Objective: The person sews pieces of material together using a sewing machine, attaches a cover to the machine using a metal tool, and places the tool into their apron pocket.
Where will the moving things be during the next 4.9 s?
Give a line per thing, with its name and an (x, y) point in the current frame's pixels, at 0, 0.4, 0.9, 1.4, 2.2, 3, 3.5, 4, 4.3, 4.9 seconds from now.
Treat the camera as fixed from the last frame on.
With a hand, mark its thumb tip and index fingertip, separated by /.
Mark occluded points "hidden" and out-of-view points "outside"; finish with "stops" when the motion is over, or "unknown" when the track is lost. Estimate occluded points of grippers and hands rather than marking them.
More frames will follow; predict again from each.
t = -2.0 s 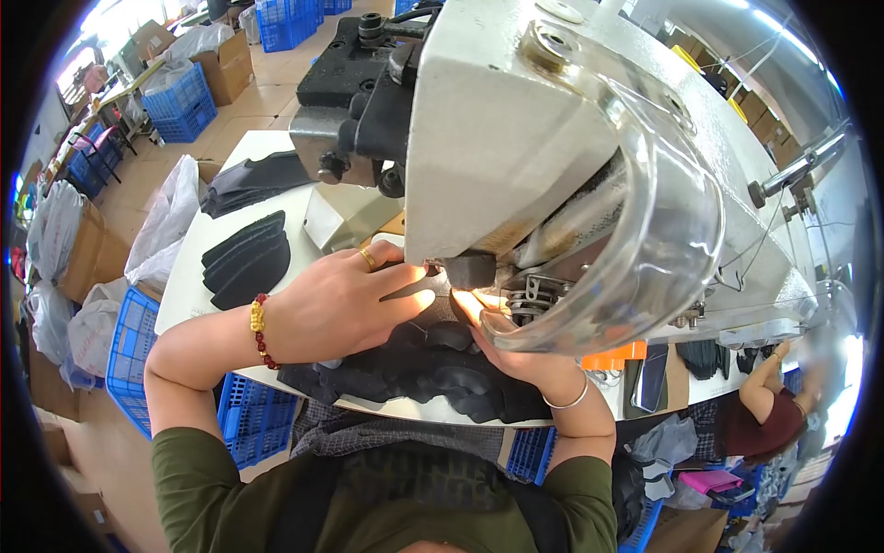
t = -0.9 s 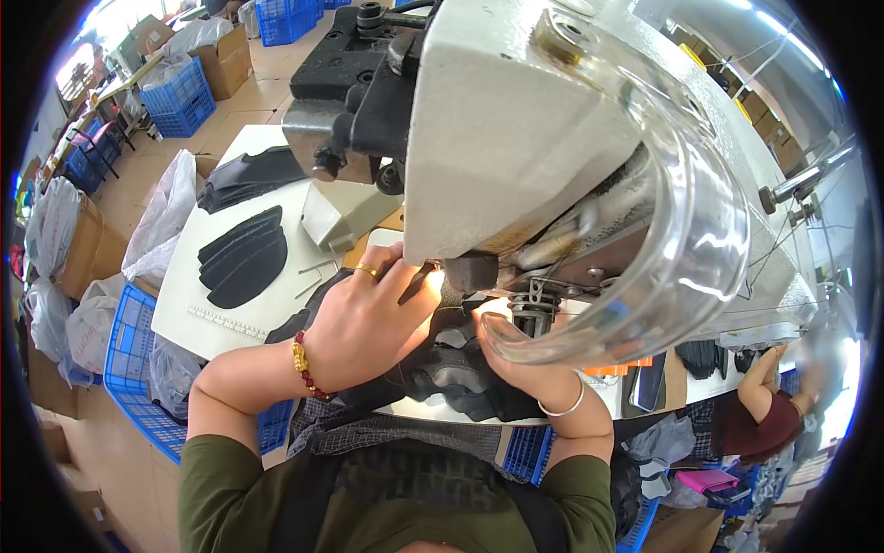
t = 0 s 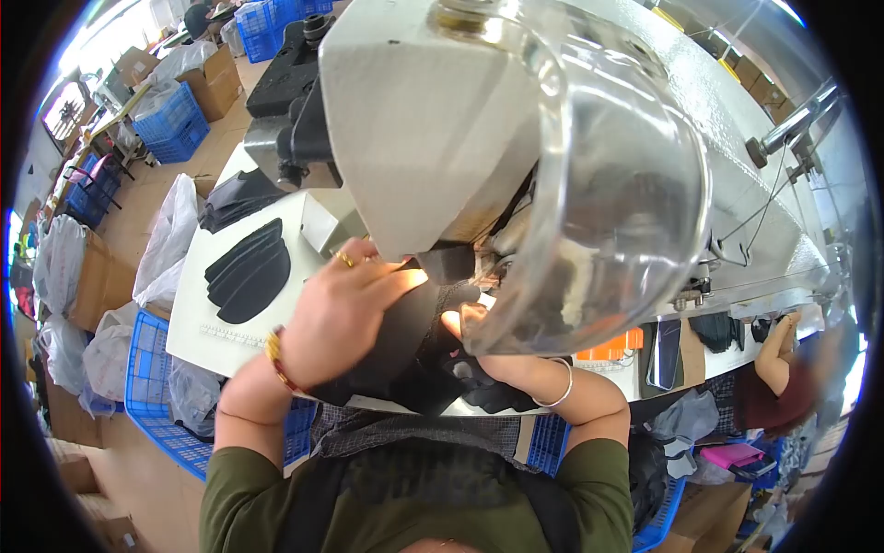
black stitched shoe upper: (414, 339) (411, 351) (417, 353) (424, 346) (419, 329) (418, 321) (424, 324) (428, 320) (432, 319) (434, 328)
left hand: (375, 304)/(413, 283) (386, 334)/(417, 317) (388, 341)/(416, 320) (386, 339)/(407, 319) (393, 303)/(415, 274) (379, 304)/(402, 281) (396, 291)/(405, 285) (406, 286)/(411, 272) (402, 286)/(404, 270) (411, 304)/(411, 294)
right hand: (449, 323)/(456, 322) (441, 329)/(442, 331) (444, 332)/(439, 318) (440, 327)/(445, 331) (448, 319)/(450, 333) (477, 277)/(469, 260) (440, 305)/(433, 279) (473, 324)/(467, 299) (503, 338)/(500, 313) (479, 340)/(474, 316)

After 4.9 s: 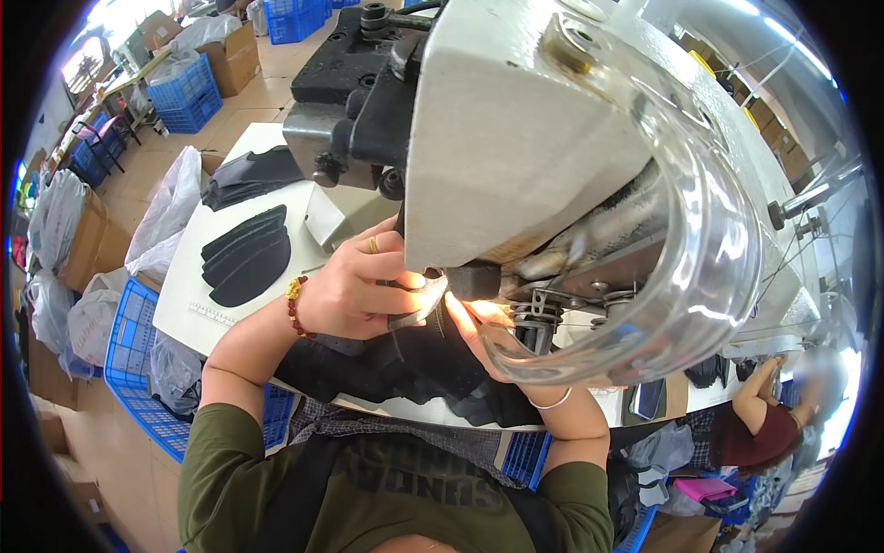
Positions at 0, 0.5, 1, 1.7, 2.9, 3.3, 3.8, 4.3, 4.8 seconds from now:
black stitched shoe upper: (437, 339) (439, 331) (447, 332) (460, 335) (467, 322) (449, 309) (399, 224) (384, 215) (369, 209)
left hand: (415, 312)/(418, 302) (421, 303)/(419, 292) (419, 308)/(424, 294) (430, 303)/(435, 285) (437, 292)/(412, 297) (418, 299)/(422, 283) (417, 298)/(423, 296) stops
right hand: (478, 355)/(477, 331) (490, 291)/(488, 268) (505, 309)/(507, 283) (512, 308)/(515, 278) (545, 300)/(537, 284) (456, 395)/(481, 338) (457, 331)/(452, 312) (468, 317)/(456, 299) (492, 314)/(470, 303)

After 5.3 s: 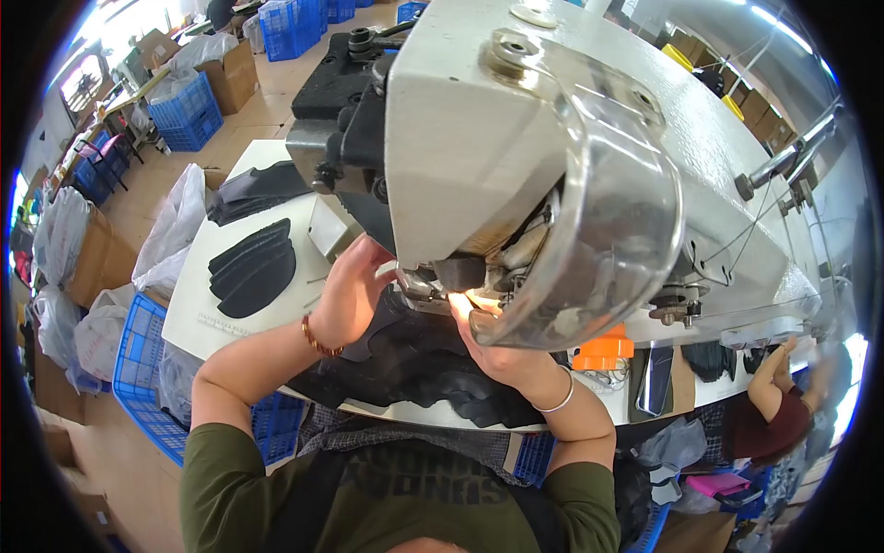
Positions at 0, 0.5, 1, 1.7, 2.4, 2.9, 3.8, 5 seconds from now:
black stitched shoe upper: (365, 216) (345, 215) (345, 207) (298, 134) (338, 188) (268, 334) (295, 340) (294, 162)
left hand: (370, 237)/(393, 246) (409, 237)/(414, 232) (408, 228)/(413, 218) (410, 223)/(411, 220) (313, 169)/(329, 170) (203, 338)/(228, 313) (249, 356)/(267, 320) (251, 163)/(256, 163)
right hand: (473, 310)/(459, 297) (465, 317)/(457, 304) (499, 313)/(488, 303) (483, 317)/(468, 292) (465, 337)/(444, 321) (321, 333)/(297, 316) (363, 338)/(341, 316) (367, 404)/(349, 393)

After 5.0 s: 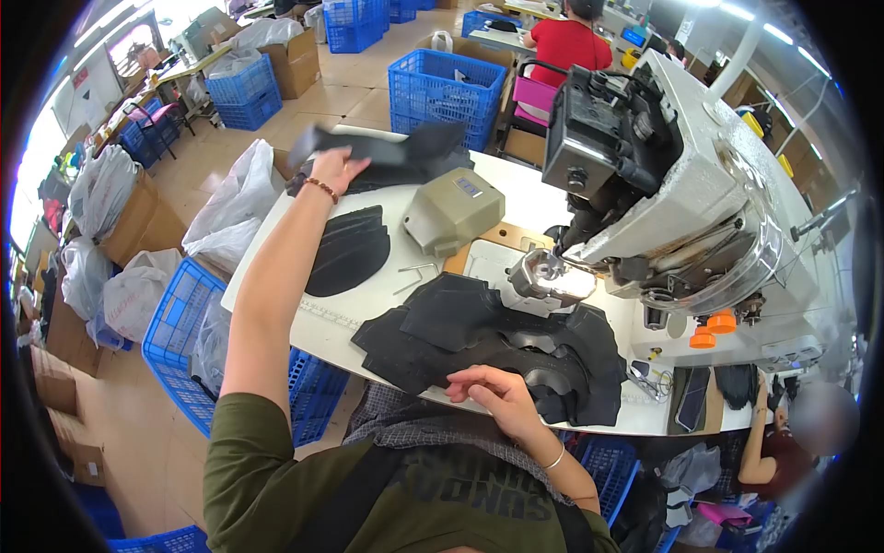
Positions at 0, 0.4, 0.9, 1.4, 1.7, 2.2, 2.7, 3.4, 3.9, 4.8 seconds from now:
black stitched shoe upper: (391, 152) (375, 168) stops
grey sewing machine cover: (454, 212) (454, 212) (454, 212) (462, 217) (464, 218) (390, 277) (457, 408) outside (427, 212) (547, 150)
long metal hex key: (417, 267) (417, 267) (417, 267) (417, 267) (417, 267) hidden hidden (415, 217) (255, 57) (424, 46)
left hand: (347, 146)/(351, 147) (357, 184)/(348, 203) (420, 267)/(421, 265) (473, 227)/(465, 164) (471, 232)/(478, 173) (370, 314)/(432, 206) (440, 313)/(457, 281) (408, 219)/(407, 213) (252, 45)/(265, 20) (384, 37)/(384, 31)
right hand: (469, 389)/(452, 379) (518, 406)/(503, 395) (528, 415)/(518, 402) (470, 375)/(465, 363) (435, 301)/(438, 288) (430, 349)/(486, 221) (487, 466)/(514, 370) (465, 497)/(422, 340) (541, 115)/(476, 8) (598, 177)/(547, 61)

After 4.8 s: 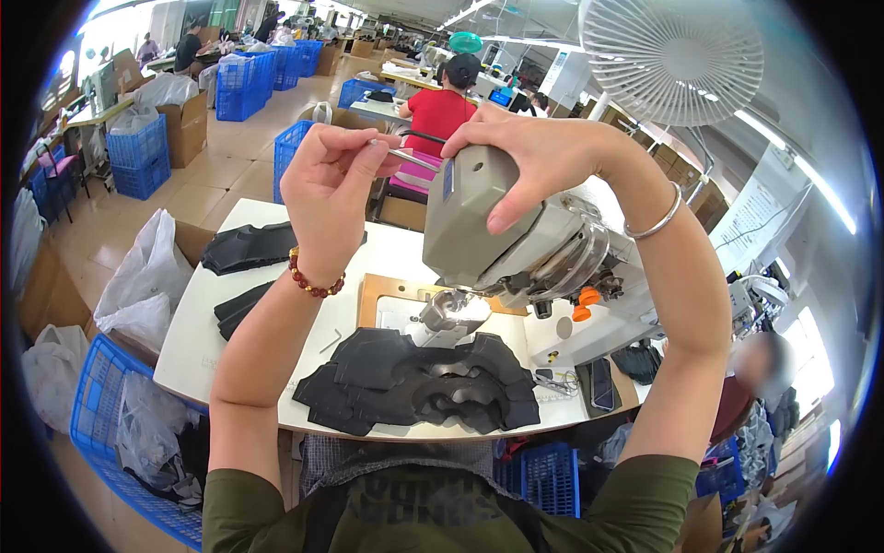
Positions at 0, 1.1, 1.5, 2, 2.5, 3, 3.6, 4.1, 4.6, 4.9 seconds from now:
long metal hex key: (412, 159) (453, 157) (460, 166) (463, 167) (462, 168) (468, 164) (466, 164) (469, 163) (482, 167) hidden
left hand: (374, 144)/(373, 139) (419, 142)/(412, 138) (423, 150)/(425, 152) (430, 165)/(423, 159) (439, 174)/(434, 160) (450, 162)/(451, 164) (448, 176)/(443, 153) (441, 174)/(445, 163) (450, 171)/(459, 157) (452, 162)/(454, 155)
right hand: (494, 226)/(455, 156) (500, 238)/(458, 140) (500, 241)/(461, 140) (505, 242)/(461, 149) (504, 240)/(460, 158) (492, 229)/(459, 159) (507, 241)/(459, 162) (511, 243)/(463, 161) (500, 233)/(458, 167) (505, 235)/(452, 169)

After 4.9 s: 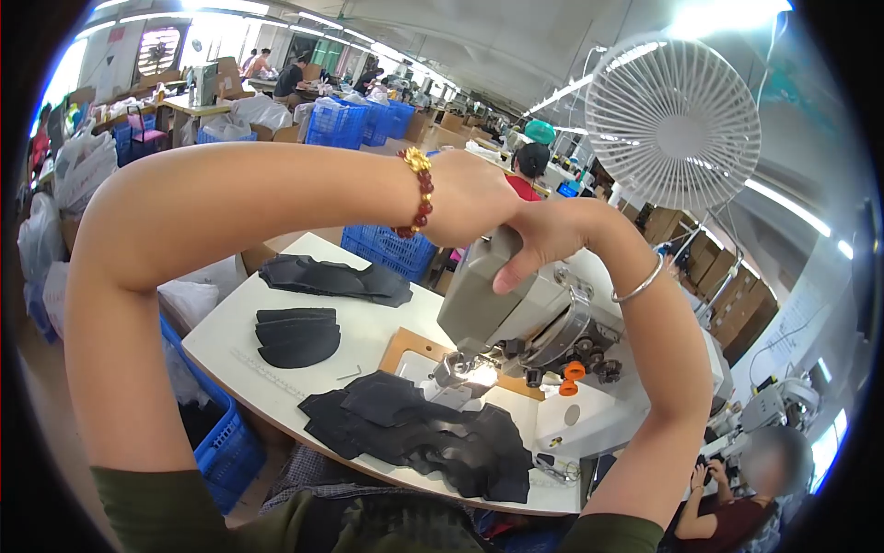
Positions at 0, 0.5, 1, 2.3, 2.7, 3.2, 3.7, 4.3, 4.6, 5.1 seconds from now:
long metal hex key: hidden hidden hidden (480, 237) (448, 262) (418, 285) hidden hidden hidden hidden
left hand: (463, 230)/(467, 225) (467, 229)/(470, 231) (464, 228)/(466, 223) (462, 228)/(467, 230) (463, 238)/(466, 228) (403, 285)/(404, 287) (447, 306)/(453, 308) (447, 297)/(458, 293) (451, 305)/(461, 297) (423, 303)/(432, 293)
right hand: (494, 295)/(471, 239) (499, 297)/(476, 232) (500, 296)/(477, 238) (498, 295)/(480, 238) (501, 296)/(480, 235) (502, 294)/(471, 227) (510, 307)/(477, 229) (498, 299)/(476, 216) (409, 442)/(410, 435) (447, 345)/(442, 330)

